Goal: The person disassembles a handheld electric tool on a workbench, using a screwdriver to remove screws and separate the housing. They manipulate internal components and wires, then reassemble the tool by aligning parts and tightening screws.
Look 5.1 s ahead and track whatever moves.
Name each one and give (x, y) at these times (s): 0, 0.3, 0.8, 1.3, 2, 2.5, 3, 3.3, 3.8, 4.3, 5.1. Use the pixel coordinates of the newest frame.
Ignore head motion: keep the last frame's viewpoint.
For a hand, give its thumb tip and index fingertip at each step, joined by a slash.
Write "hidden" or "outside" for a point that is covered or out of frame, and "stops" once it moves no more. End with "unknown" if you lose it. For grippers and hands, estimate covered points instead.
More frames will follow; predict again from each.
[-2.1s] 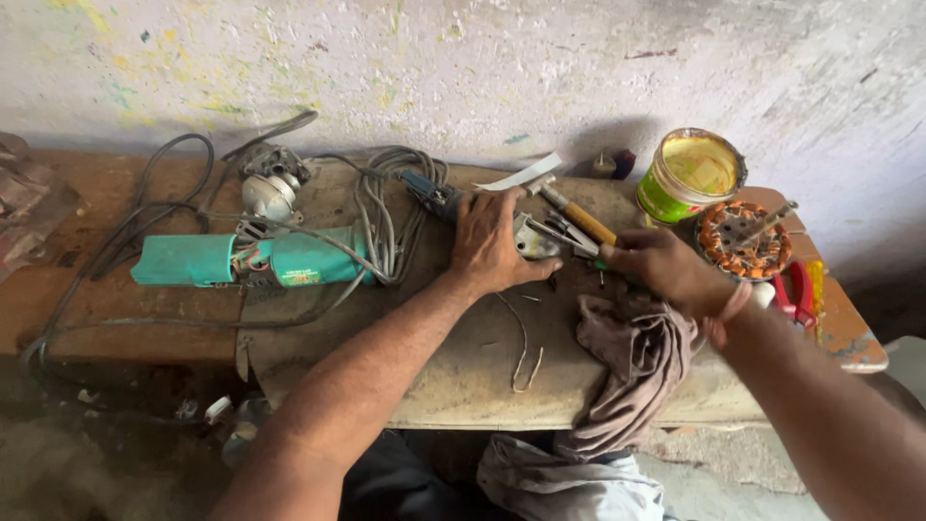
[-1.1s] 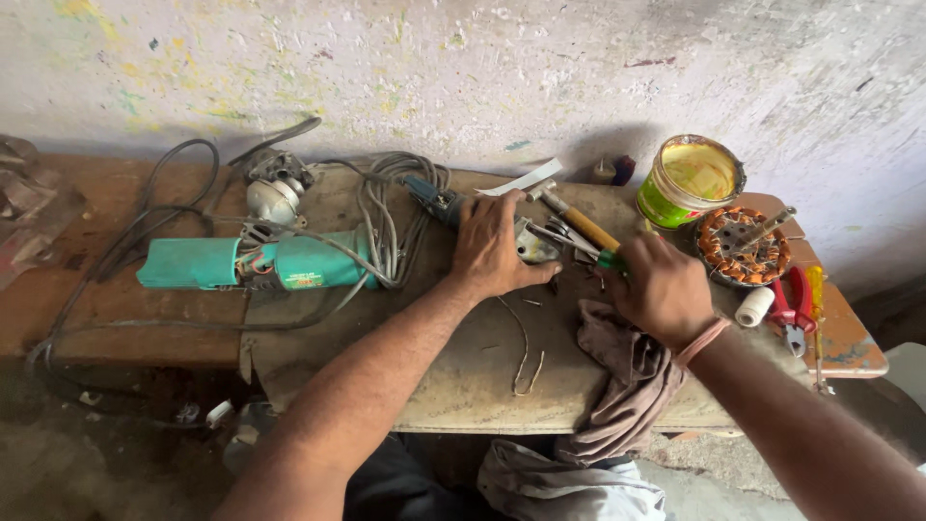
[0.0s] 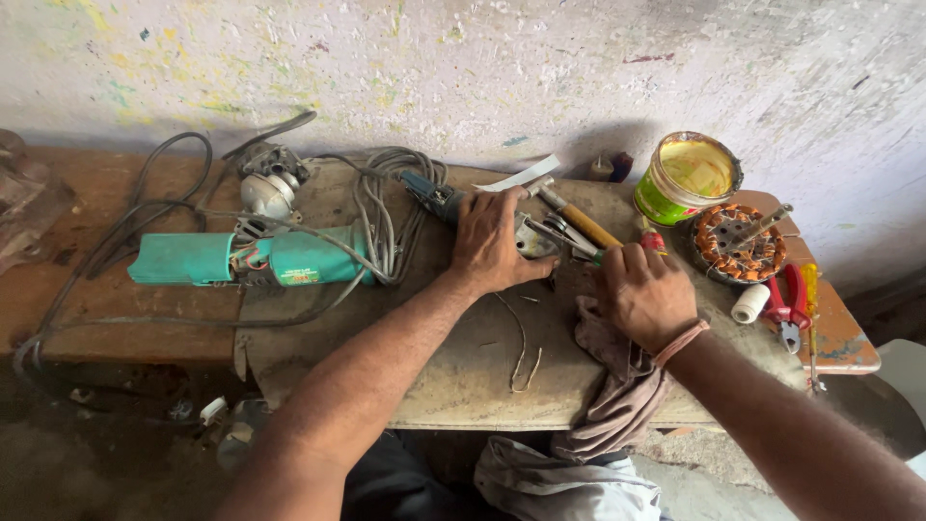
dark blue-grey angle grinder: (480, 214) (481, 214) (482, 215) (491, 220) (501, 211) (518, 199) (504, 210) (489, 217) (488, 216) (483, 206) (481, 205)
green-handled screwdriver: (593, 253) (594, 256) (597, 252) (570, 246) (581, 234) (592, 235) (591, 232) (591, 233) (573, 230) (590, 241) (591, 259)
left hand: (556, 263)/(519, 190) (558, 263)/(522, 191) (553, 269)/(526, 183) (496, 271)/(511, 202) (519, 272)/(529, 183) (513, 247)/(532, 184) (530, 218)/(531, 192) (539, 215)/(526, 174) (548, 233)/(513, 187) stops
right hand: (595, 270)/(614, 262) (590, 264)/(610, 262) (594, 276)/(617, 257) (560, 270)/(565, 222) (563, 256)/(575, 216) (571, 253)/(587, 210) (566, 259)/(571, 226) (569, 251)/(576, 235) (581, 251)/(589, 228) (597, 257)/(603, 235) (598, 282)/(602, 255)

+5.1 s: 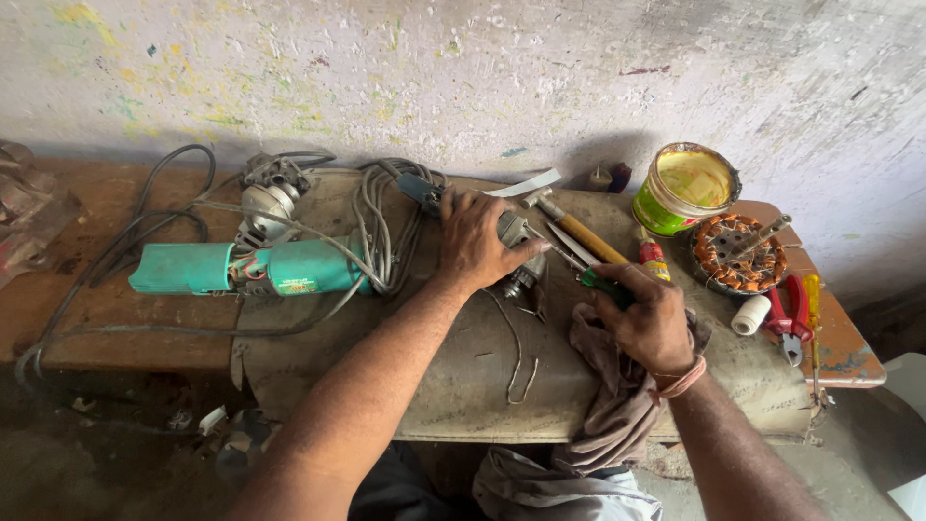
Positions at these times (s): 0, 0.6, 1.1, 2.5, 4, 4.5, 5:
dark blue-grey angle grinder: (477, 219) (478, 219) (478, 217) (479, 221) (481, 224) (491, 205) (486, 197)
green-handled screwdriver: (586, 272) (589, 265) (590, 264) (587, 261) (596, 256) (631, 247) (631, 247)
left hand: (546, 249)/(508, 211) (547, 247)/(513, 212) (547, 245)/(517, 212) (546, 245)/(514, 211) (538, 241)/(517, 196) (542, 216)/(535, 192) (537, 191)/(523, 187)
right hand: (593, 296)/(598, 268) (590, 297)/(607, 257) (597, 263)/(598, 275) (591, 277)/(611, 269) (599, 259)/(612, 259) (546, 261)/(564, 232) (534, 240)/(542, 218)

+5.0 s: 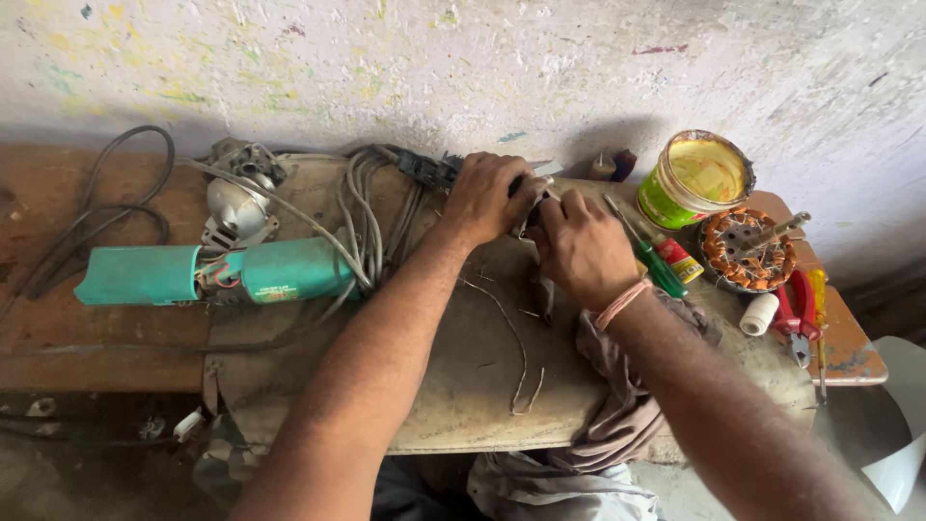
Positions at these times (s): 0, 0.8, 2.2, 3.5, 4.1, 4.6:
dark blue-grey angle grinder: (489, 190) (490, 188) (501, 194) (497, 203) (495, 212) (496, 211)
small metal screw: hidden hidden hidden (595, 271) (605, 264) (617, 261)
left hand: (545, 184)/(527, 177) (531, 172)/(530, 174) (533, 179)/(530, 176) (523, 195)/(521, 193) (539, 206)/(547, 192) (616, 288)/(611, 267)
right hand: (543, 238)/(552, 215) (553, 242)/(539, 224) (600, 260)/(587, 250) (604, 280)/(605, 269) (618, 268)/(618, 252) (616, 266)/(621, 251)

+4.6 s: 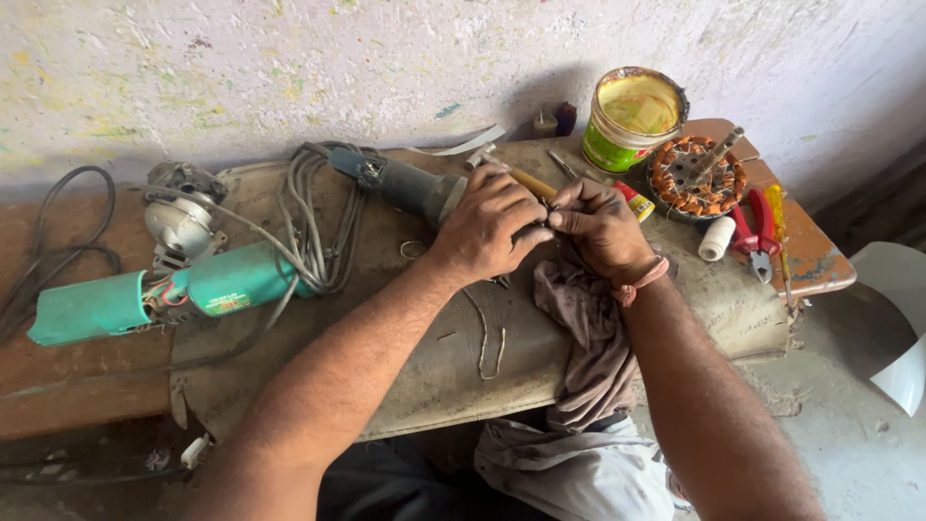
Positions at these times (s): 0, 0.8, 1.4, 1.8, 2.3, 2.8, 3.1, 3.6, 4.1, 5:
small metal screw: (550, 211) (436, 261) (443, 259) hidden hidden hidden hidden hidden hidden hidden
left hand: (549, 237)/(539, 217) (469, 246)/(459, 239) (471, 250)/(457, 247) (479, 242)/(463, 241) (477, 241)/(461, 237) (484, 237)/(466, 230) (484, 237)/(474, 224) (466, 246)/(467, 229) (464, 232)/(465, 224) (461, 229)/(468, 220)
right hand: (555, 217)/(557, 201) (534, 220)/(536, 210) (534, 221)/(541, 213) (534, 221)/(541, 214) (533, 222)/(542, 215) (534, 222)/(541, 216) (533, 221)/(541, 215) (532, 221)/(540, 215) (531, 222)/(539, 216) (539, 214)/(547, 211)

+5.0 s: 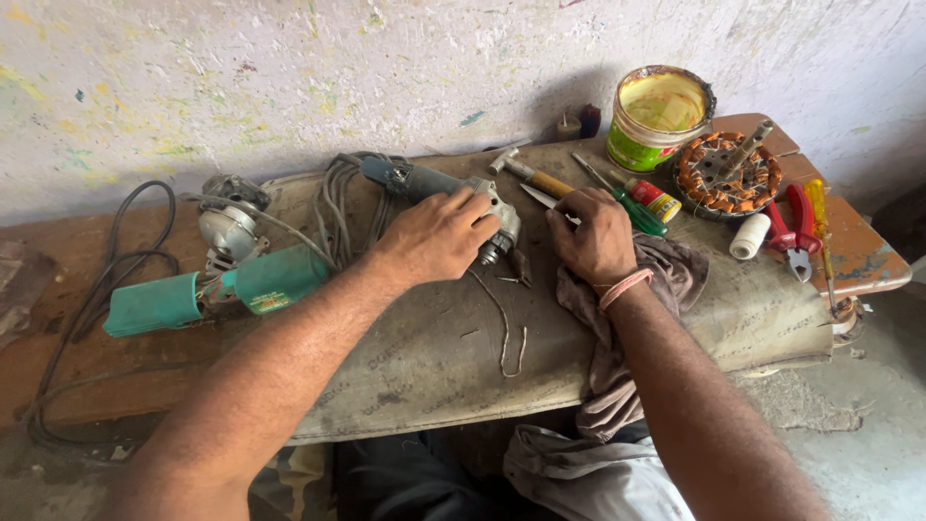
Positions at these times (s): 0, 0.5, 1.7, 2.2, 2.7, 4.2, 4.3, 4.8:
green-handled screwdriver: (621, 195) (621, 195) (621, 195) (621, 195) (616, 198) (555, 250) (552, 249) (545, 249)
left hand: (475, 230)/(481, 222) (479, 228)/(476, 223) (477, 224)/(482, 216) (493, 234)/(471, 177) (494, 241)/(471, 178) (502, 240)/(464, 174) stops
right hand: (552, 215)/(561, 212) (550, 215)/(559, 214) (553, 212)/(562, 208) (614, 185)/(619, 172) (636, 206)/(636, 196) (590, 264)/(599, 253) (587, 265)/(596, 254) (581, 264)/(589, 256)

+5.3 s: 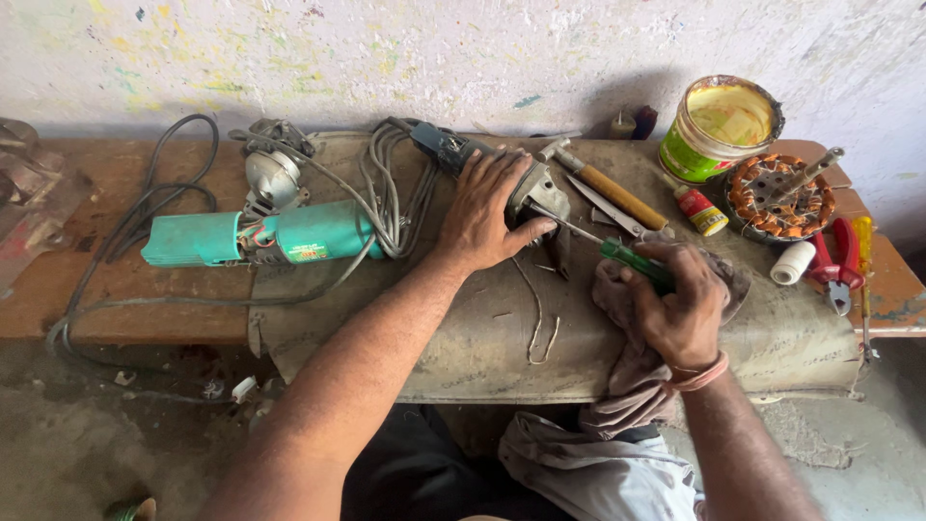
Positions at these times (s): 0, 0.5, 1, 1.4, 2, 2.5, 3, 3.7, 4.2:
left hand: (553, 225)/(524, 154) (552, 223)/(525, 153) (553, 222)/(525, 152) (552, 223)/(524, 151) (553, 221)/(524, 150) (553, 221)/(524, 151) (554, 224)/(524, 152) (529, 159)/(524, 163) (523, 159)/(518, 163)
right hand: (629, 266)/(642, 251) (614, 255)/(637, 249) (607, 252)/(634, 253) (607, 252)/(631, 241) (600, 248)/(629, 253) (599, 251)/(626, 249) (605, 249)/(626, 239) (599, 276)/(611, 243) (601, 264)/(620, 248)

